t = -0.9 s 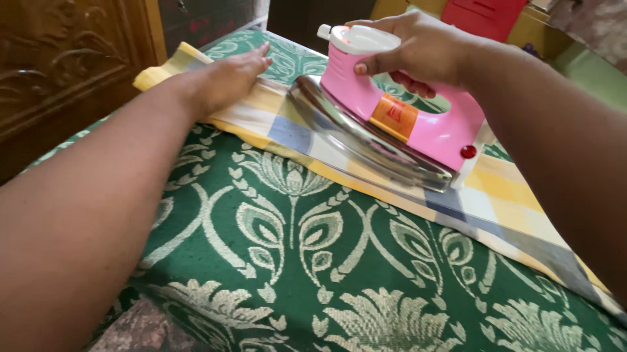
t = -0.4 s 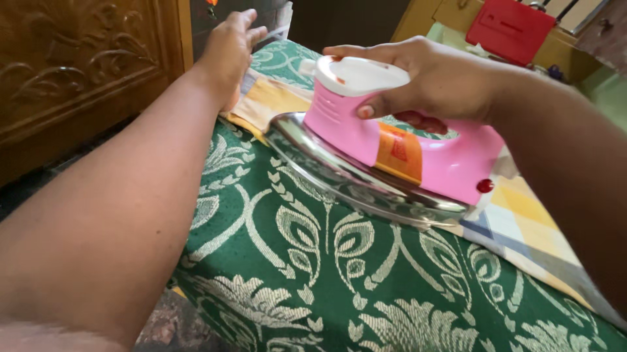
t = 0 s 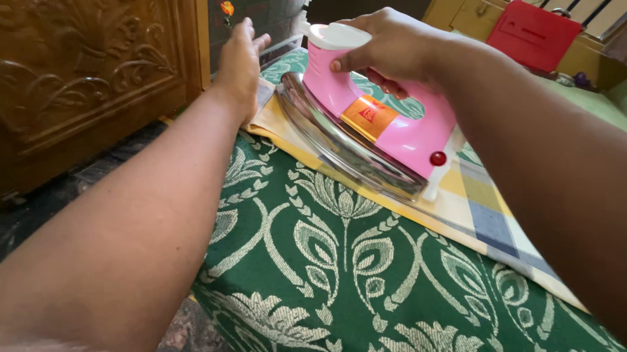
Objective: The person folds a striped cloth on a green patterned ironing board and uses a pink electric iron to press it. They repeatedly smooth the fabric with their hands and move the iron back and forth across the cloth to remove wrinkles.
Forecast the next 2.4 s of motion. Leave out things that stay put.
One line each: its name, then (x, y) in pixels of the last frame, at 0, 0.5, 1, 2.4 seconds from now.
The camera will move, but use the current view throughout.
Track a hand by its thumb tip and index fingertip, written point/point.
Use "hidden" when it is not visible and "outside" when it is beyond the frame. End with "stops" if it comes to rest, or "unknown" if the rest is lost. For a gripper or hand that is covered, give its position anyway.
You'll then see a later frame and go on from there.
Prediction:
pink electric iron: (368, 117) (386, 137) (456, 173) (622, 286)
left hand: (246, 27)/(255, 25) (285, 82)/(282, 54) (348, 128)/(344, 111) (373, 151)/(368, 122)
right hand: (335, 73)/(322, 42) (361, 83)/(364, 72) (442, 119)/(450, 110) (604, 218)/(589, 190)

